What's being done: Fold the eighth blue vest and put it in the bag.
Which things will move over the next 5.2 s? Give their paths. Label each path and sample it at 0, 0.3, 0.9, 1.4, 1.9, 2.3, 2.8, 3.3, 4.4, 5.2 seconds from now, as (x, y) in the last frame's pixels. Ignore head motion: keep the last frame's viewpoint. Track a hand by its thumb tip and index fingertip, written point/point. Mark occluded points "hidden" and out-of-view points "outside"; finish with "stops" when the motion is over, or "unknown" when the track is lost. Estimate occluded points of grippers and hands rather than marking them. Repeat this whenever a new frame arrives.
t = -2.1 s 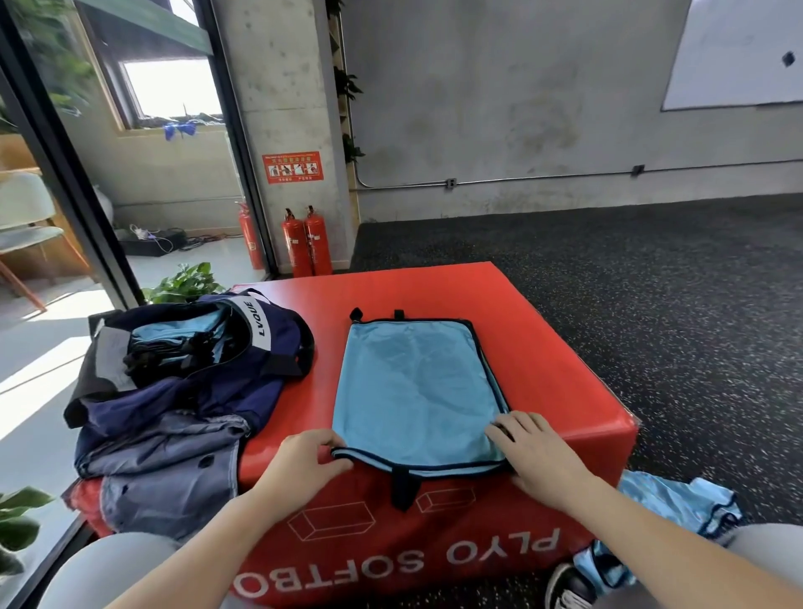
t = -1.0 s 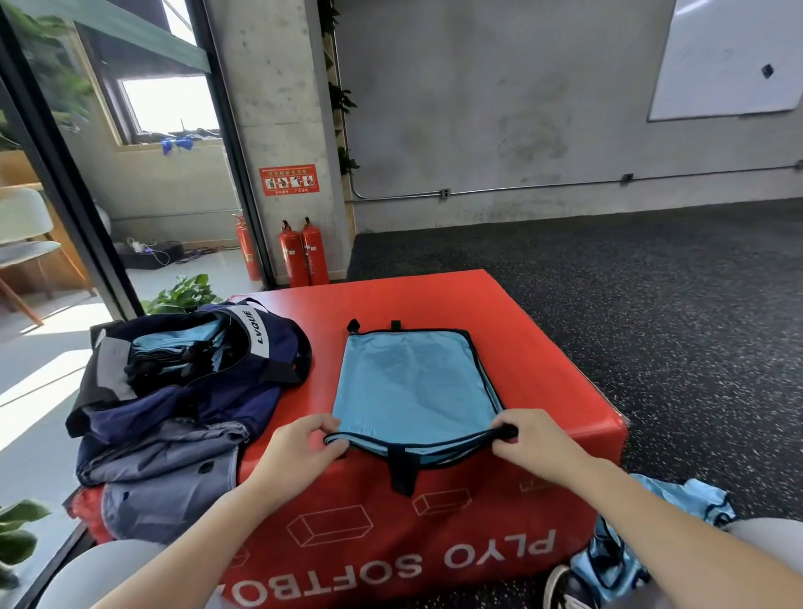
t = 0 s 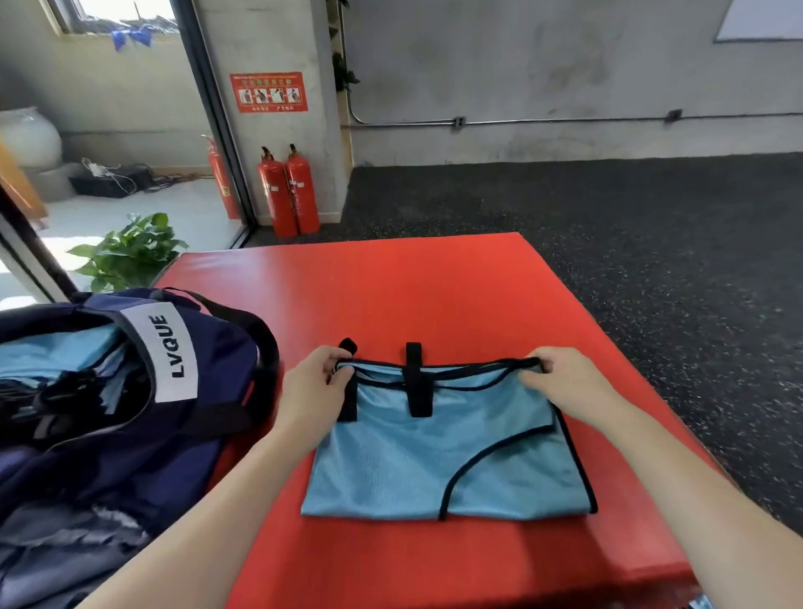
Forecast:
light blue vest with black trim: (445, 442) (431, 447) (422, 447) (441, 443) (399, 471) (402, 460) (392, 444) (396, 492) (398, 474) (386, 478)
left hand: (347, 368)/(351, 356) (347, 376)/(336, 363) (367, 379)/(368, 358) (363, 373)/(359, 376) (426, 366)/(406, 344) (449, 370)/(435, 347) (398, 523)/(390, 489) outside (328, 416)/(313, 399) (310, 463)/(314, 432)
right hand: (521, 378)/(520, 379) (466, 370)/(472, 363) (418, 389)/(416, 365) (475, 381)/(476, 377) (465, 451)/(483, 449) (468, 469)/(484, 460) (460, 512)/(460, 488) outside/(466, 576) (432, 408)/(437, 417) (413, 424)/(421, 395)

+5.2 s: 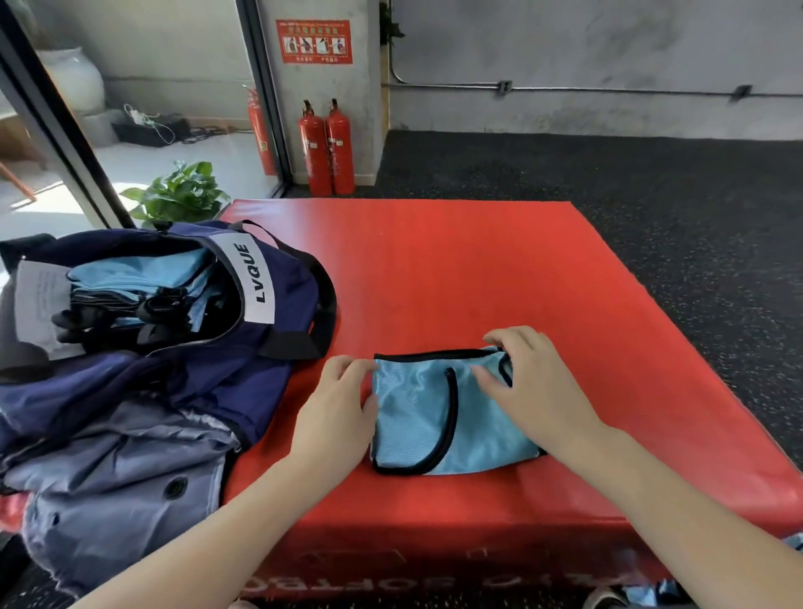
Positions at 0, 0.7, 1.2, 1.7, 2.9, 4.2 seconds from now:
light blue vest with black trim: (445, 414) (473, 371) (470, 362) (469, 358) (485, 417) (442, 419)
left hand: (372, 395)/(376, 368) (420, 416)/(424, 404) (421, 415)/(423, 407) (424, 407)/(421, 402) (435, 381)/(449, 359) (431, 401)/(443, 381)
right hand: (475, 367)/(483, 341) (505, 390)/(519, 372) (463, 434)/(463, 425) (467, 438)/(482, 416) (509, 380)/(536, 393) (462, 409)/(458, 398)

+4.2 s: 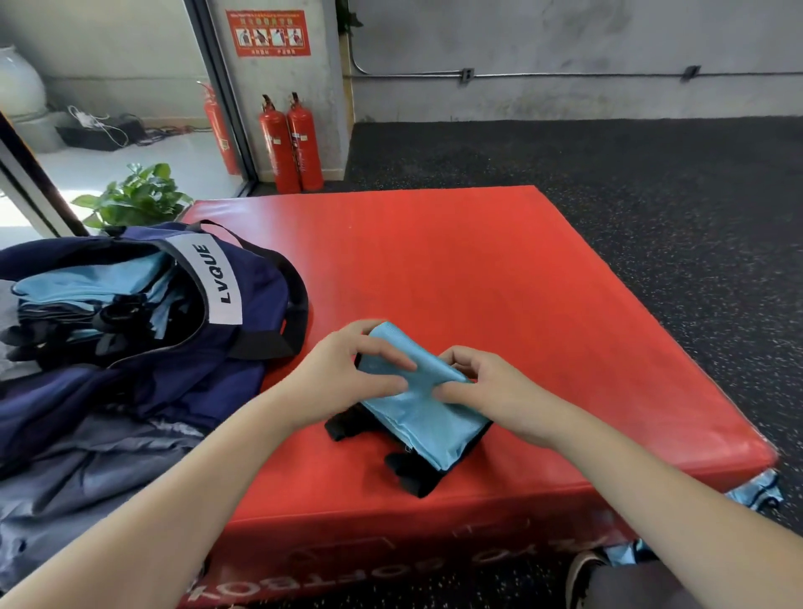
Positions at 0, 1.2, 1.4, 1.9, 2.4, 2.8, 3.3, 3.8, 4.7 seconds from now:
light blue vest with black trim: (418, 404) outside outside (83, 280) stops
navy duffel bag: (138, 364) (138, 364) (138, 364) (149, 381) (139, 385) (114, 304) (181, 363) (208, 361) (210, 369)
left hand: (405, 388)/(416, 367) outside outside outside/(21, 314) outside/(24, 334) outside (23, 291)/outside (84, 256)/(101, 249) outside
right hand: (437, 393)/(432, 383) (143, 279)/(109, 262) (126, 249)/(112, 236) (139, 266)/(193, 293) (129, 236)/(202, 239) (51, 75)/(187, 80) (129, 212)/(195, 248) (169, 215)/(249, 280) (160, 238)/(253, 265)

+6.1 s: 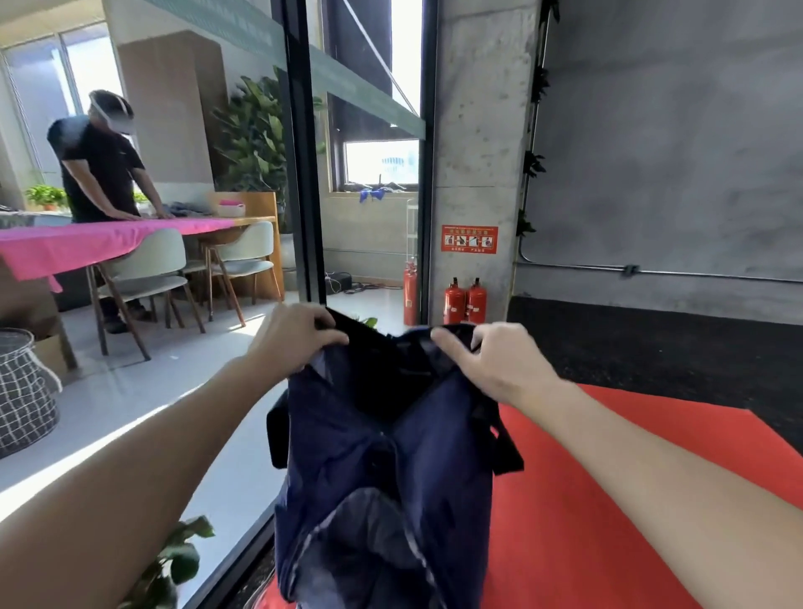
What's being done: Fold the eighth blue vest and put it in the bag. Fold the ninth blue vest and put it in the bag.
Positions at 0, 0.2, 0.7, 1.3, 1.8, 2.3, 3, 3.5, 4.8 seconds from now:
light blue vest with black trim: hidden (381, 438) (378, 451) (375, 463) stops
navy duffel bag: (389, 458) (384, 477) (378, 445) (376, 500) (358, 482) stops
left hand: (352, 337)/(335, 329) (357, 372)/(345, 357) (345, 304)/(343, 297) (372, 407)/(355, 378) outside/(734, 584) outside outside outside unknown
right hand: (439, 337)/(475, 361) (432, 368)/(477, 387) (445, 312)/(484, 349) (492, 437)/(499, 424) outside outside outside outside unknown

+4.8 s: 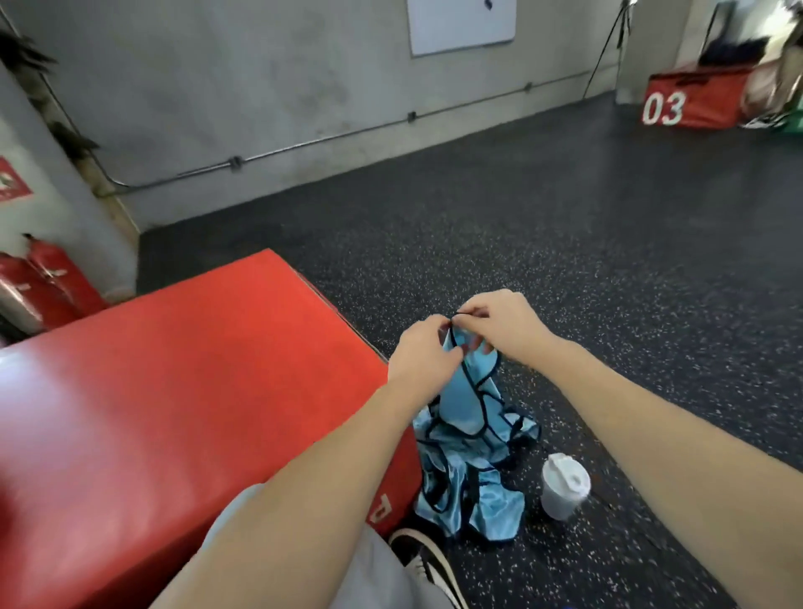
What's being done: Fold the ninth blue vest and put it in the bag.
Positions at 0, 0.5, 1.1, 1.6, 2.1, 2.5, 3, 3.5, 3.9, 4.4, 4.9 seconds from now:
light blue vest with black trim: (467, 402) (399, 366) (171, 232) (20, 243) (69, 432) (96, 439) (120, 397) (115, 393) (118, 400) (102, 406) (90, 413)
left hand: (462, 344)/(452, 328) (311, 173)/(315, 181) outside outside outside (69, 500)/(73, 487) (112, 455)/(98, 430) (48, 426)/(47, 427) (54, 463)/(69, 446) (132, 475)/(131, 465) (137, 477)/(118, 495)
right hand: (458, 320)/(460, 329) (323, 120)/(333, 131) outside outside (169, 303)/(163, 305) (171, 434)/(193, 425) (210, 381)/(221, 366) (228, 354)/(224, 347) (265, 371)/(262, 366) (166, 450)/(168, 446) (149, 466)/(174, 463)

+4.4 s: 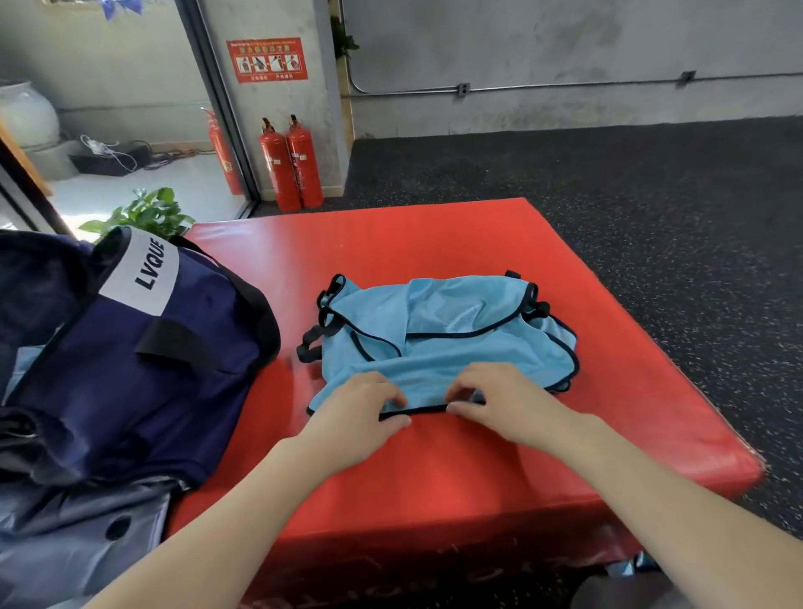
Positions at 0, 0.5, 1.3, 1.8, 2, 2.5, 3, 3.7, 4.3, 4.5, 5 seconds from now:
light blue vest with black trim: (442, 345) (443, 354) (434, 364) (438, 358) (439, 359) (434, 363) (431, 363) (436, 366) (436, 370) (440, 369) (441, 364)
left hand: (412, 416)/(407, 402) (423, 425)/(398, 432) (388, 308)/(388, 295) (363, 289)/(357, 259) (375, 300)/(368, 267) (369, 309)/(368, 294) (325, 305)/(331, 298) (301, 373)/(320, 365) (326, 442)/(321, 441) (329, 434)/(330, 426) (365, 451)/(345, 438)
right hand: (448, 407)/(448, 402) (433, 419)/(453, 425) (427, 334)/(428, 341) (372, 333)/(391, 313) (379, 314)/(389, 312) (383, 308)/(376, 305) (459, 306)/(451, 301) (553, 329)/(553, 324) (563, 419)/(540, 396) (558, 411)/(547, 402) (566, 406)/(570, 410)

